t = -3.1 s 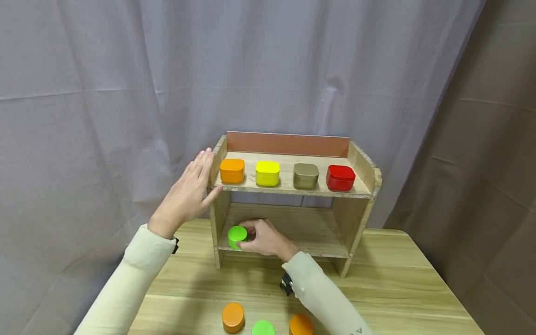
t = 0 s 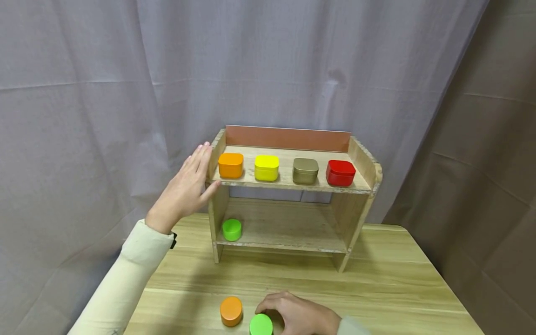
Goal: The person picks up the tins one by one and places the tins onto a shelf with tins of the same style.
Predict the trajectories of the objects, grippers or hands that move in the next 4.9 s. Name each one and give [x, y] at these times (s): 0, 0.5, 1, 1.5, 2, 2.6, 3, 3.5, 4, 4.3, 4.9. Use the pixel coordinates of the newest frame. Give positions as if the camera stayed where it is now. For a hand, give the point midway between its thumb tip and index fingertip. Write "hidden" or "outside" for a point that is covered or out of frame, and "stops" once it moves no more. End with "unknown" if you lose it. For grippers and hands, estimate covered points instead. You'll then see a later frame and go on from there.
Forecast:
round green tin: [261, 326] [262, 324] [265, 303] [270, 270] [269, 254] [263, 237] [263, 230] stops
right hand: [269, 323] [269, 323] [272, 302] [277, 271] [277, 254] [271, 238] [270, 231] [270, 233] [279, 229] [290, 233] [307, 263]

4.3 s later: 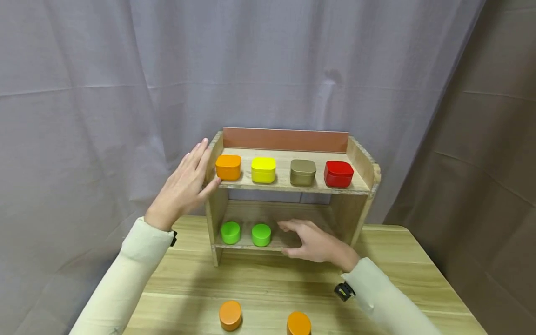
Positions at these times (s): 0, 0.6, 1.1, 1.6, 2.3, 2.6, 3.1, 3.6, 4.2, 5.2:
round orange tin: [298, 325] [298, 325] [298, 325] [298, 325] [298, 322] [297, 315] [295, 291] [296, 264] [295, 246] [291, 237]
right hand: [289, 236] [307, 266] [309, 299] [309, 316] [305, 321] [304, 312] [303, 291] [304, 264] [303, 246] [300, 235]

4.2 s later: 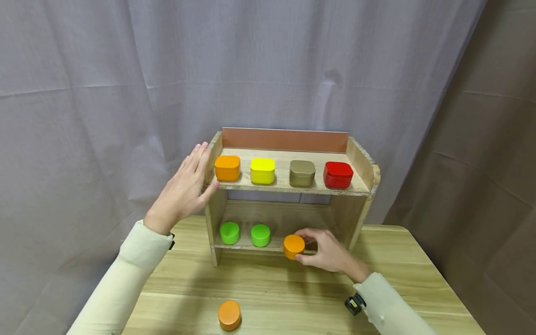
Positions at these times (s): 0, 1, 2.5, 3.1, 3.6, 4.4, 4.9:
round orange tin: [229, 315] [229, 315] [229, 315] [229, 315] [229, 315] [229, 313] [240, 305]
right hand: [302, 247] [300, 236] [279, 257] [256, 283] [243, 305] [238, 313] [249, 303]

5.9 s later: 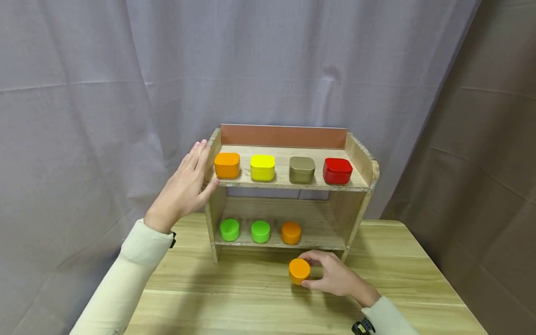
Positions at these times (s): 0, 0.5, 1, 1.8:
round orange tin: [299, 271] [321, 256] [320, 241] [320, 235]
right hand: [306, 270] [328, 256] [328, 241] [329, 234]

